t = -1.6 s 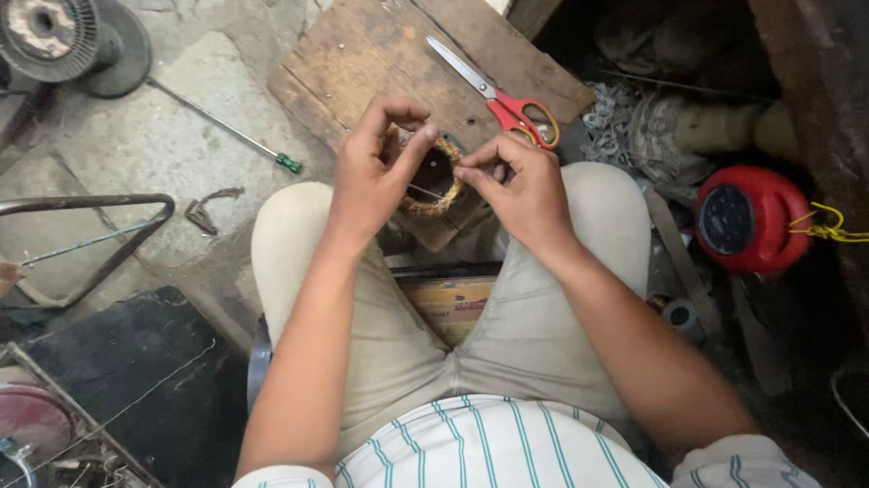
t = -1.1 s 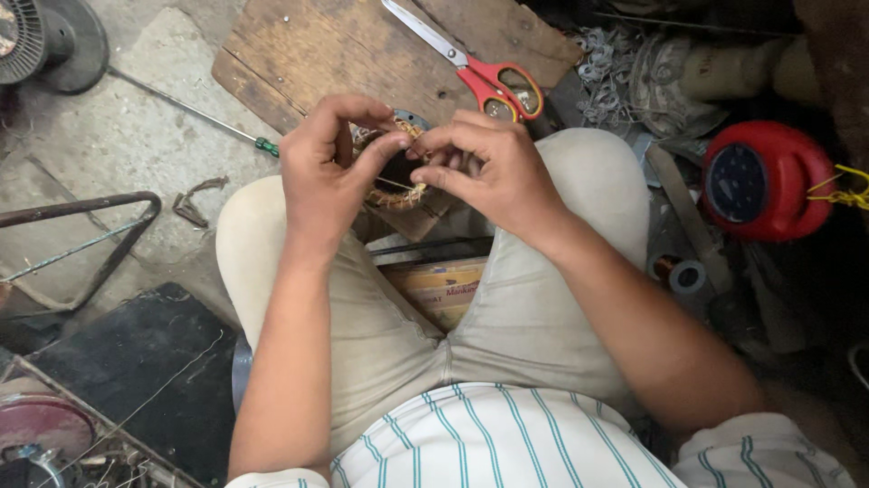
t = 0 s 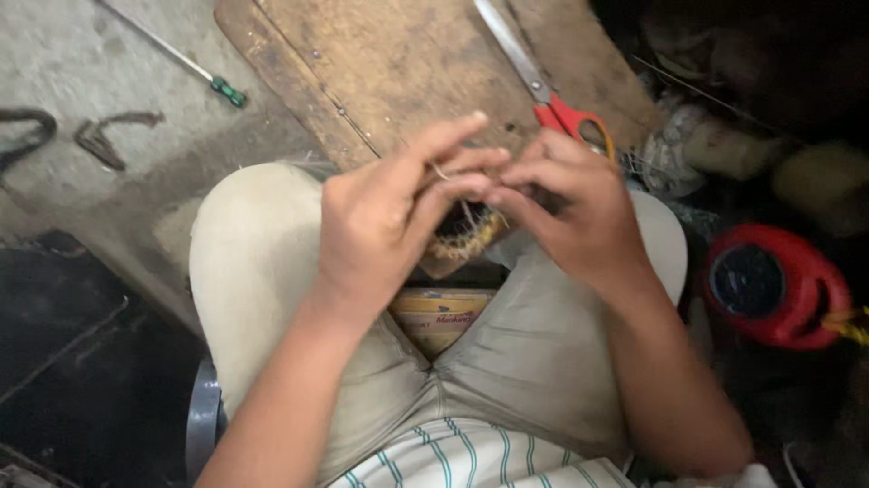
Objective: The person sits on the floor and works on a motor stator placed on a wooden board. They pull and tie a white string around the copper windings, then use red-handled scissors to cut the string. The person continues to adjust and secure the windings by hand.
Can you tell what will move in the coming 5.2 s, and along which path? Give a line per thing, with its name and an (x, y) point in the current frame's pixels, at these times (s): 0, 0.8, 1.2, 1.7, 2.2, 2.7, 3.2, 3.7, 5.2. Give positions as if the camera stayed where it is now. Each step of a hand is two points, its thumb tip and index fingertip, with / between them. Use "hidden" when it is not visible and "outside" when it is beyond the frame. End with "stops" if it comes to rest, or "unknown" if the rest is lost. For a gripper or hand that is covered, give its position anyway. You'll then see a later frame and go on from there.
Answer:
motor stator with copper windings: (459, 217) (442, 173) (444, 172) (446, 189) (455, 230) (478, 229) (484, 239) (491, 254) (484, 282)
white string: (462, 203) (470, 216) (472, 217) (449, 207) (455, 233) (474, 257) (484, 247) (491, 245) (535, 312)
left hand: (464, 173)/(460, 124) (480, 204)/(447, 160) (483, 205)/(450, 157) (457, 163)/(441, 132) (455, 181)/(444, 168) (477, 204)/(481, 192) (486, 217)/(484, 204) (504, 236)/(503, 219) (529, 313)/(532, 297)
right hand: (494, 202)/(496, 184) (493, 220)/(495, 189) (490, 223)/(495, 193) (474, 224)/(485, 208) (474, 239)/(484, 226) (490, 230)/(495, 208) (504, 262)/(532, 235) (515, 246)/(531, 241) (563, 381)/(579, 381)

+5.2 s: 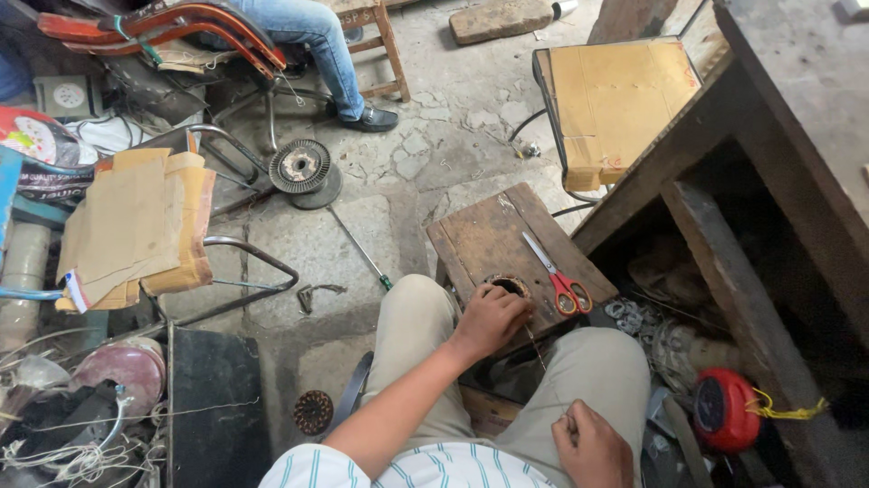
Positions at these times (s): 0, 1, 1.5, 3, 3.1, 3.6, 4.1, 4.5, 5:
white string: (540, 359) (547, 359) (550, 356) (547, 316) (548, 320) (550, 335) (560, 356) (554, 357) (541, 369)
left hand: (529, 318)/(530, 307) (523, 324)/(528, 308) (526, 317)/(524, 304) (523, 312)/(515, 307) (522, 311)/(516, 305) (516, 310)/(514, 299) (515, 332)/(513, 303) (508, 351)/(516, 307) (512, 344)/(512, 308)
right hand: (560, 418)/(574, 423) (583, 430)/(589, 438) (584, 419)/(587, 430) (585, 347)/(584, 330) (585, 346)/(584, 330) (596, 362)/(594, 345) (610, 388)/(611, 363) (615, 393)/(603, 372) (583, 409)/(585, 385)

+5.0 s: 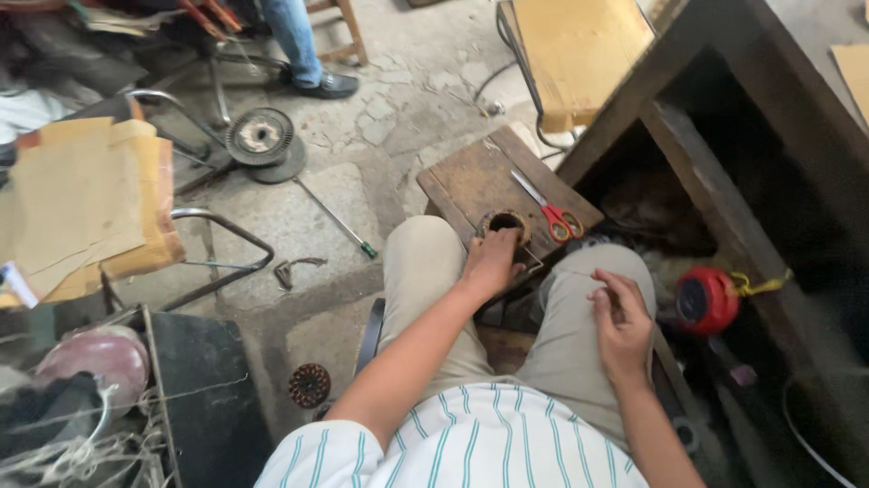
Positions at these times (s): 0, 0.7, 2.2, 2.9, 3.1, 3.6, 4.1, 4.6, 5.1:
motor stator with copper windings: (505, 230) (500, 223) (505, 220) (521, 233) (521, 231) (521, 225) (511, 216) stops
white string: (557, 268) (568, 242) (556, 221) (556, 229) (555, 227) (557, 227) (528, 195) stops
left hand: (519, 266)/(515, 232) (521, 247)/(520, 223) (520, 222)/(520, 220) (532, 233)/(529, 232) (532, 229)/(529, 230) (526, 204)/(524, 200) (537, 207)/(534, 204) (553, 207)/(549, 215) (552, 210)/(549, 214)
right hand: (599, 294)/(598, 273) (608, 274)/(609, 252) (585, 224)/(585, 218) (574, 231)/(575, 221) (576, 231)/(578, 221) (575, 232)/(578, 226) (544, 206)/(546, 198) (536, 208)/(537, 199) (540, 216)/(539, 204)

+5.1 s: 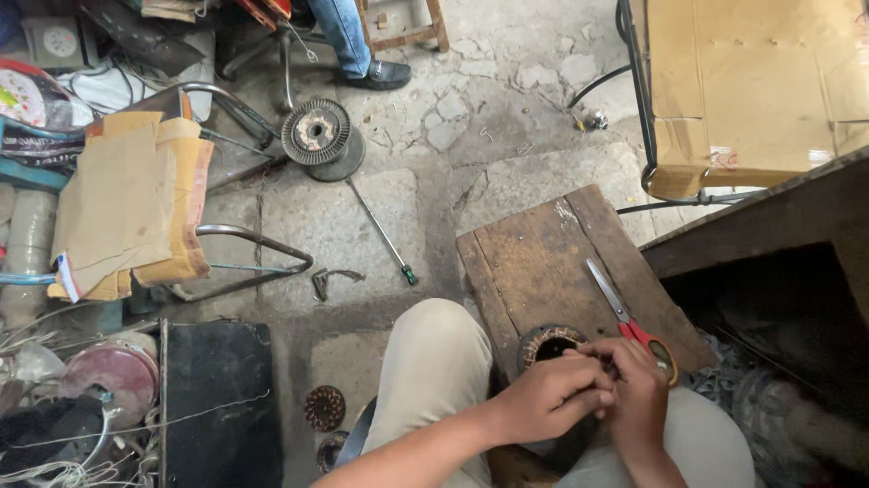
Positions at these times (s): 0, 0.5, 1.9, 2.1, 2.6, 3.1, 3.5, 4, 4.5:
white string: (581, 352) (593, 361) (588, 358) (585, 356) (586, 358) (595, 355) (586, 387) (594, 407) (592, 413)
left hand: (605, 401)/(599, 401) (607, 417)/(606, 410) (611, 427)/(608, 417) (608, 419)/(603, 409) (601, 403)/(602, 396) (593, 395)/(591, 388) (601, 440)/(610, 411) (600, 438)/(604, 429) (605, 449)/(602, 439)
right hand: (589, 367)/(593, 350) (593, 368)/(596, 351) (580, 357)/(599, 342) (577, 360)/(592, 336) (587, 372)/(588, 353) (605, 360)/(607, 352) (676, 390)/(698, 389) (601, 394)/(608, 383) (597, 379)/(607, 367)

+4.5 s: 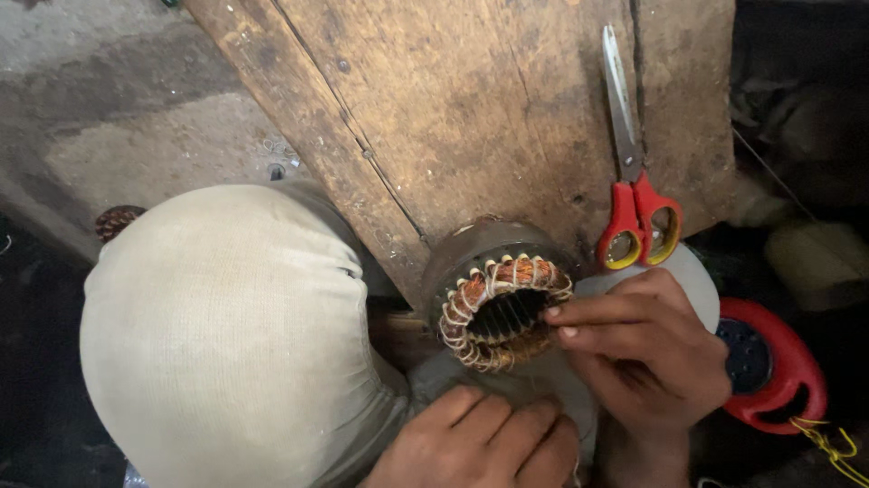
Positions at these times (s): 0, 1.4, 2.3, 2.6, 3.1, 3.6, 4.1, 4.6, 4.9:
motor stator with copper windings: (500, 298) (500, 296) (532, 341) (527, 331) (532, 324) (521, 301) (536, 312) (538, 318) (539, 330)
white string: (532, 373) (527, 370) (554, 380) (544, 360) (591, 391) (575, 352) (563, 354) (563, 358) (553, 360)
left hand: (552, 454)/(546, 425) (509, 373)/(494, 339) (536, 383)/(555, 379) (534, 372)/(554, 365) (540, 372)/(555, 352) (526, 350)/(557, 344) (552, 368)/(554, 351) (553, 369)/(562, 359) (553, 384)/(564, 373)
right hand: (548, 328)/(571, 325) (522, 328)/(528, 310) (553, 373)/(578, 363) (537, 349)/(558, 339) (619, 422)/(626, 410) (589, 373)/(589, 358) (569, 354)/(570, 339) (559, 358)/(579, 341) (549, 352)/(562, 334)

